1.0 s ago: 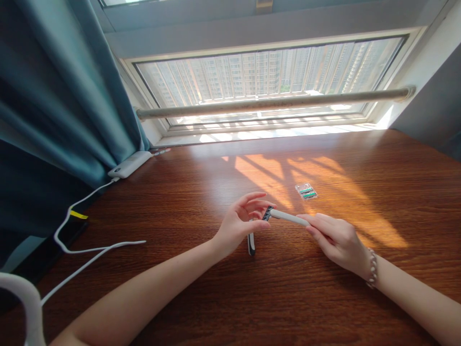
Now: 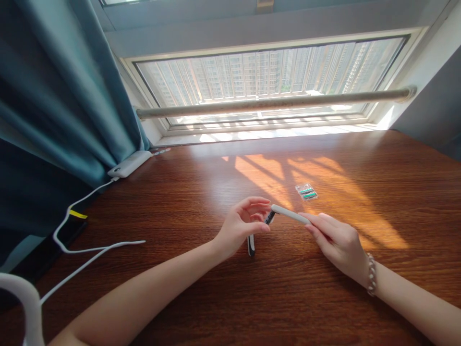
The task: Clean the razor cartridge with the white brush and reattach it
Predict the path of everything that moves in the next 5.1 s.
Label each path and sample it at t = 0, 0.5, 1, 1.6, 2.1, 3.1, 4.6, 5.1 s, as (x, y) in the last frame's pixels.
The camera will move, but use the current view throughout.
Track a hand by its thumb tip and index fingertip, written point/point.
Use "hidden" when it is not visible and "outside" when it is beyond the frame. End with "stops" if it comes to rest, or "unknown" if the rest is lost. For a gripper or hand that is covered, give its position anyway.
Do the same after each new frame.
white toothbrush: (297, 217) (295, 228) (296, 220) (294, 228) (296, 224) (298, 224) (299, 220) (298, 234)
left hand: (271, 230)/(268, 205) (272, 229)/(268, 205) (273, 229)/(269, 205) (274, 230)/(266, 201) (272, 229)/(260, 195) (273, 236)/(260, 197) (274, 240)/(267, 211) (274, 243)/(258, 207)
right hand: (310, 230)/(300, 218) (308, 236)/(296, 224) (309, 233)/(298, 221) (307, 234)/(297, 224) (309, 232)/(301, 223) (311, 233)/(301, 225) (310, 233)/(302, 228) (308, 242)/(298, 235)

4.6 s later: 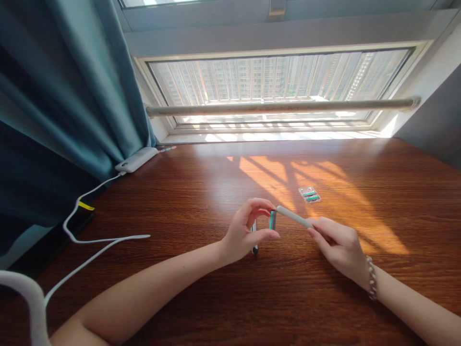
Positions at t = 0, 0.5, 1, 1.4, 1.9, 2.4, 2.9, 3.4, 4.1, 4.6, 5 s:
white toothbrush: (303, 221) (302, 234) (301, 235) (304, 225) (301, 226) (296, 232) (302, 226) (298, 230) (301, 233) (302, 233) (300, 236)
left hand: (278, 238)/(273, 209) (279, 241)/(264, 206) (278, 244)/(259, 204) (278, 246)/(263, 208) (279, 246)/(266, 209) (279, 238)/(273, 210) (277, 233)/(270, 207) (277, 232)/(275, 212) (282, 247)/(265, 202) (282, 255)/(268, 206) (282, 249)/(271, 206)
right hand: (313, 234)/(306, 229) (311, 242)/(301, 235) (311, 243)/(300, 234) (312, 235)/(304, 227) (313, 236)/(304, 225) (311, 240)/(301, 227) (314, 236)/(307, 226) (311, 240)/(305, 227) (312, 239)/(302, 234) (312, 240)/(302, 233) (312, 243)/(302, 236)

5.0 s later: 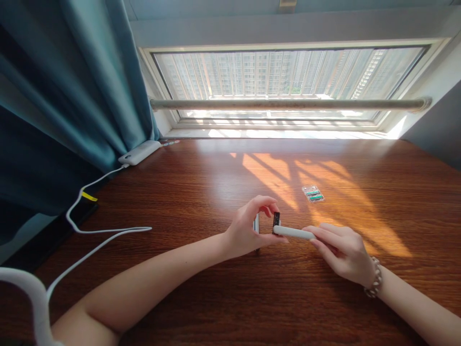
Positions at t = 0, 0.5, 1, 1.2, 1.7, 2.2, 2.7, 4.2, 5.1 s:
white toothbrush: (303, 235) (306, 225) (303, 231) (305, 222) (302, 231) (313, 222) (309, 227) (312, 224) (312, 223)
black and green razor cartridge: (276, 221) (274, 216) (276, 218) (276, 219) (279, 217) (286, 237) (290, 242) (281, 222) (282, 222)
left hand: (285, 247)/(275, 203) (282, 239)/(268, 191) (285, 244)/(271, 196) (285, 243)/(272, 197) (285, 244)/(273, 192) (292, 263)/(291, 212) (292, 256)/(314, 240) (282, 229)/(284, 223) (283, 229)/(286, 223)
right hand: (315, 242)/(305, 234) (316, 235)/(309, 228) (314, 240)/(303, 232) (317, 235)/(310, 227) (314, 239)/(304, 229) (299, 233)/(299, 242) (294, 241)/(293, 247) (316, 231)/(309, 224) (313, 230)/(309, 230)

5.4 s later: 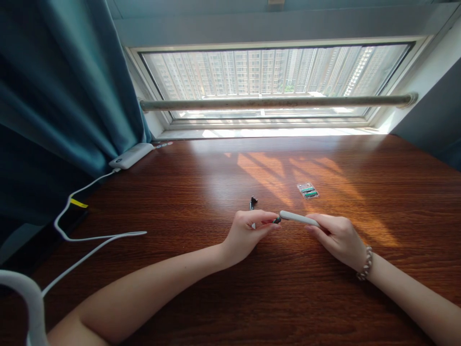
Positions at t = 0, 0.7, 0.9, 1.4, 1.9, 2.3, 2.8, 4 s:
white toothbrush: (307, 220) (305, 219) (305, 221) (304, 223) (309, 226) (309, 235) (305, 262) (308, 213)
black and green razor cartridge: (277, 220) (276, 220) (276, 220) (275, 220) (281, 226) (285, 234) (288, 241) (278, 216)
left hand: (279, 227)/(281, 222) (279, 226)/(281, 223) (279, 226)/(281, 222) (279, 226)/(280, 222) (284, 232)/(283, 223) (290, 243)/(289, 234) (287, 248)/(293, 240) (277, 224)/(283, 219)
right hand: (307, 227)/(303, 226) (307, 227)/(303, 226) (307, 228)/(302, 225) (307, 228)/(304, 226) (299, 236)/(298, 236) (295, 244)/(291, 240) (302, 254)/(292, 239) (315, 222)/(311, 221)

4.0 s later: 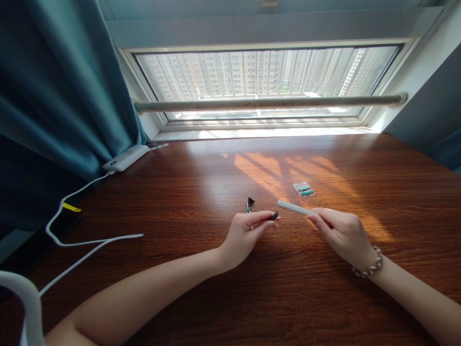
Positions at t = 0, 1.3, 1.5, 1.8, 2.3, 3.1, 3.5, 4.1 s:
white toothbrush: (304, 211) (301, 214) (302, 213) (300, 216) (300, 215) (309, 208) (311, 230) (309, 227)
black and green razor cartridge: (274, 215) (274, 214) (274, 216) (274, 218) (275, 218) (279, 217) (291, 238) (290, 243)
left hand: (274, 223)/(280, 218) (277, 221)/(279, 204) (281, 229)/(279, 205) (281, 231)/(278, 208) (280, 230)/(278, 209) (280, 230)/(284, 213) (286, 238)/(300, 236) (292, 257)/(298, 241)
right hand: (311, 220)/(308, 220) (308, 221)/(305, 218) (309, 220)/(306, 217) (307, 222)/(306, 220) (308, 222)/(306, 219) (308, 222)/(304, 210) (296, 241)/(292, 235) (296, 239)/(286, 232)

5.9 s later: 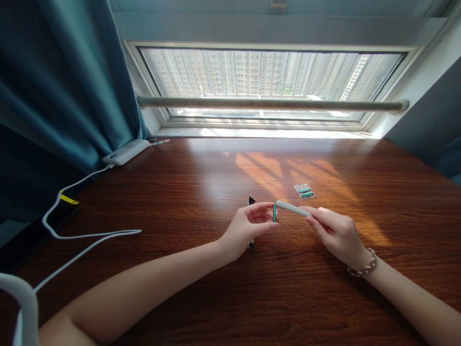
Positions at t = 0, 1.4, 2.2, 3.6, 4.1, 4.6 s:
white toothbrush: (301, 211) (304, 210) (301, 205) (280, 208) stops
black and green razor cartridge: (275, 212) (276, 216) (279, 220) (283, 223) (277, 217) (278, 225)
left hand: (279, 228)/(277, 206) (282, 228)/(280, 220) (280, 229)/(284, 221) (284, 232)/(285, 237) stops
right hand: (309, 222)/(301, 210) (313, 220)/(305, 209) (309, 214)/(300, 204) (295, 226)/(289, 216) (281, 229)/(276, 208) (281, 236)/(278, 217)

